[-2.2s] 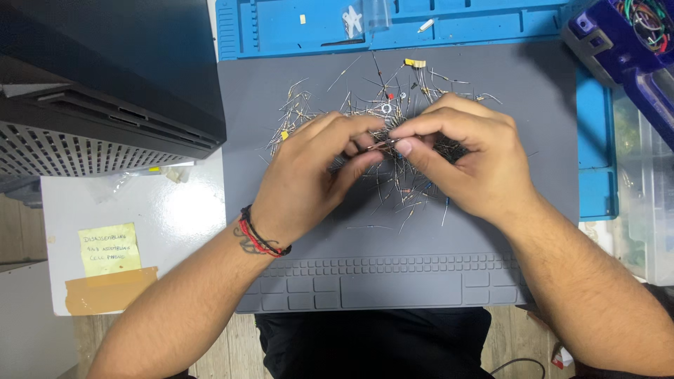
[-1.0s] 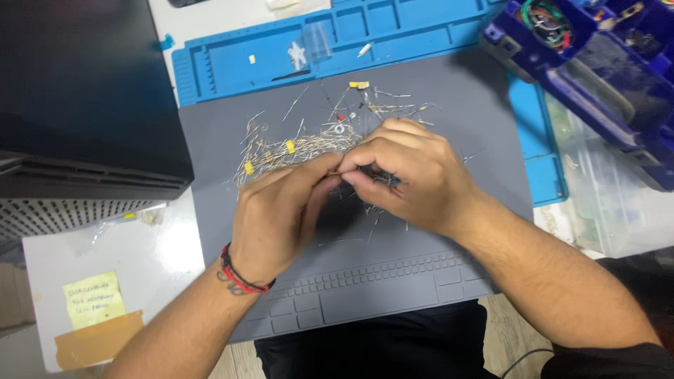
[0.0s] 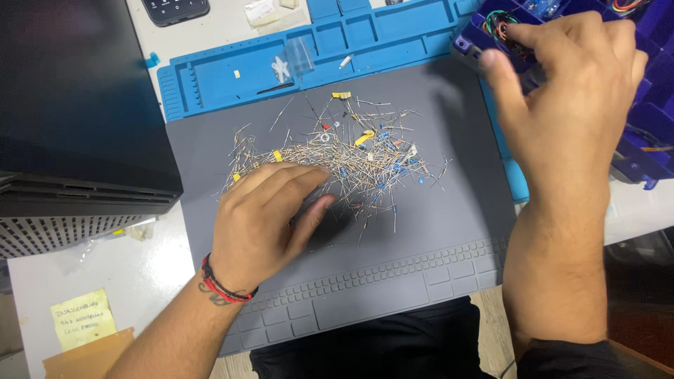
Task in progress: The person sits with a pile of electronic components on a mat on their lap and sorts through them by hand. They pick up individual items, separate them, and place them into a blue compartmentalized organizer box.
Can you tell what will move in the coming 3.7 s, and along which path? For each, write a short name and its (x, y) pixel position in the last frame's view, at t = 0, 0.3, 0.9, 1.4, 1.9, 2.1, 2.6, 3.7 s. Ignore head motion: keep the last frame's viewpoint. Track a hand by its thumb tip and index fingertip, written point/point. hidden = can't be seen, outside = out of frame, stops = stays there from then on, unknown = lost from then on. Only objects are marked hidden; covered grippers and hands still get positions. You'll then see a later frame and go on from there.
right hand: (486, 58)/(507, 32) (516, 36)/(513, 25) (496, 72)/(507, 29) (479, 59)/(503, 24) (505, 57)/(501, 18) (526, 41)/(521, 12) (520, 40)/outside (345, 68)/(347, 65)

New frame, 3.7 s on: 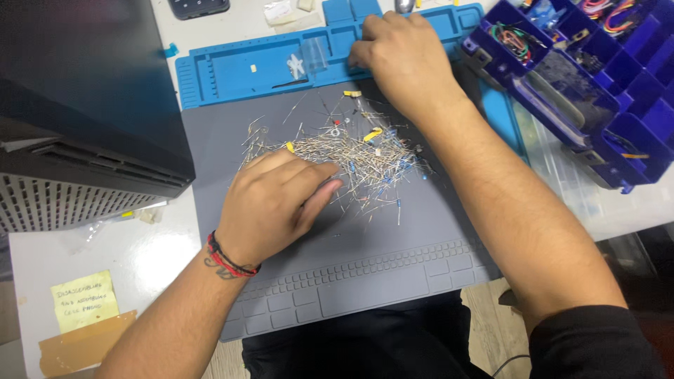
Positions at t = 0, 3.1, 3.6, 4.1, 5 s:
blue compartment organizer box: (590, 84) hidden hidden (573, 64) (569, 66)
left hand: (338, 187)/(335, 178) (322, 174)/(319, 167) (323, 176)/(321, 169) (322, 176)/(318, 171) (485, 90)/(428, 15)

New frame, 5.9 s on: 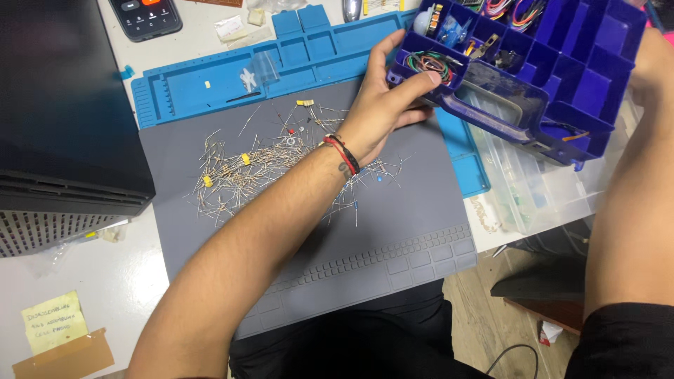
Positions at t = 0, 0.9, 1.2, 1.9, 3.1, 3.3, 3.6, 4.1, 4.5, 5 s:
blue compartment organizer box: (527, 58) (529, 64) (521, 64) (437, 71) stops
resistor strip with yellow taped ends: (226, 169) (226, 169) (226, 169) (226, 169) (249, 158) (256, 168) (261, 164) (269, 160) (281, 143) (270, 158)
left hand: (437, 82)/(406, 38) (434, 90)/(404, 40) (428, 88)/(406, 45) (186, 126)/(183, 111) (248, 172)/(240, 170) (261, 178)/(248, 170) (265, 179)/(255, 166) (264, 178)/(259, 164) (267, 184)/(250, 141) (254, 175)/(256, 160)
right hand: (594, 41)/(611, 56) outside/(623, 22) outside/(593, 10) (447, 95)/(417, 71) (277, 181)/(270, 146) (276, 171)/(274, 161) (281, 163)/(280, 156) (289, 155)/(289, 151) (303, 137)/(306, 129) (287, 168)/(288, 142)

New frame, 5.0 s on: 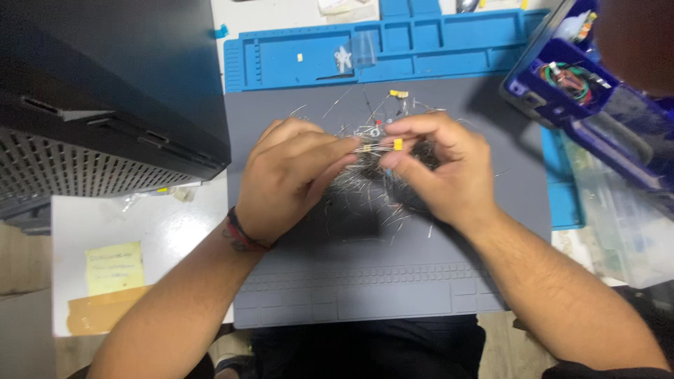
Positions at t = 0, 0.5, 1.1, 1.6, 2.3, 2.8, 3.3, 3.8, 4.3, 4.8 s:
resistor strip with yellow taped ends: (371, 148) (381, 149) (369, 154) (370, 156) (368, 152) (371, 153) (366, 165) (370, 160) (375, 167) (378, 170)
left hand: (352, 163)/(357, 148) (356, 173)/(368, 159) (353, 166)/(371, 152) (361, 174)/(369, 154) (359, 167)/(362, 146) (357, 167)/(368, 147) (351, 171)/(360, 168) (354, 172)/(369, 165) (362, 179)/(374, 177) (368, 181)/(379, 182)
right hand: (380, 161)/(390, 135) (386, 154)/(383, 144) (380, 159)/(377, 153) (386, 160)/(384, 157) (382, 159)/(373, 151) (379, 157)/(371, 155) (377, 170)/(374, 170) (376, 166)/(373, 161) (384, 168)/(384, 154) (379, 175)/(381, 165)

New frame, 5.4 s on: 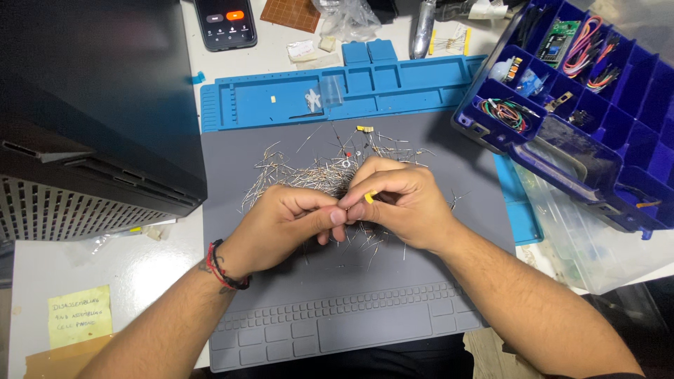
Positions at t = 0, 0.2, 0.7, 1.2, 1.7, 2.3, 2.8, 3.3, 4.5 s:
resistor strip with yellow taped ends: (350, 206) (349, 206) (562, 103) (654, 74) (618, 89) stops
left hand: (346, 217)/(347, 234) (346, 215)/(349, 231) (307, 174)/(319, 184) (304, 174)/(315, 184) (300, 171)/(310, 180) (299, 169)/(307, 175) (303, 176)/(311, 180) (315, 182)/(322, 183) (328, 200)/(335, 192)
right hand: (343, 219)/(346, 209) (344, 218)/(347, 209) (555, 104)/(600, 61) (643, 70)/outside (673, 62)/outside (348, 182)/(342, 170) (352, 210)/(359, 196) (351, 209)/(360, 201) (348, 199)/(347, 195)

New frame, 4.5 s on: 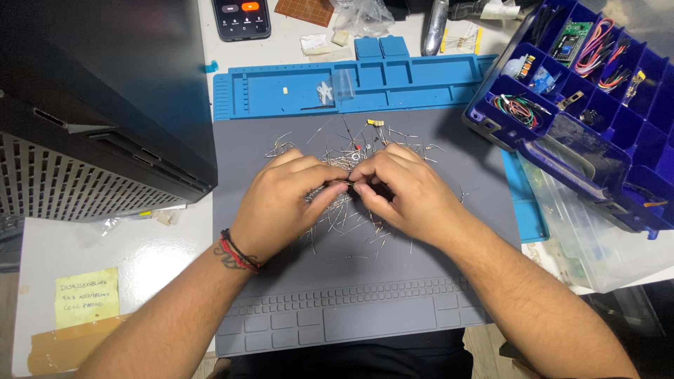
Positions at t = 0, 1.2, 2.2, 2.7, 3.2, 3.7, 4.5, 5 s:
left hand: (339, 190)/(346, 183) (341, 186)/(344, 185) (339, 186)/(347, 185) (343, 190)/(350, 188) (341, 187)/(347, 187) (344, 191)/(349, 189) (345, 196)/(352, 196) (346, 197)/(348, 197)

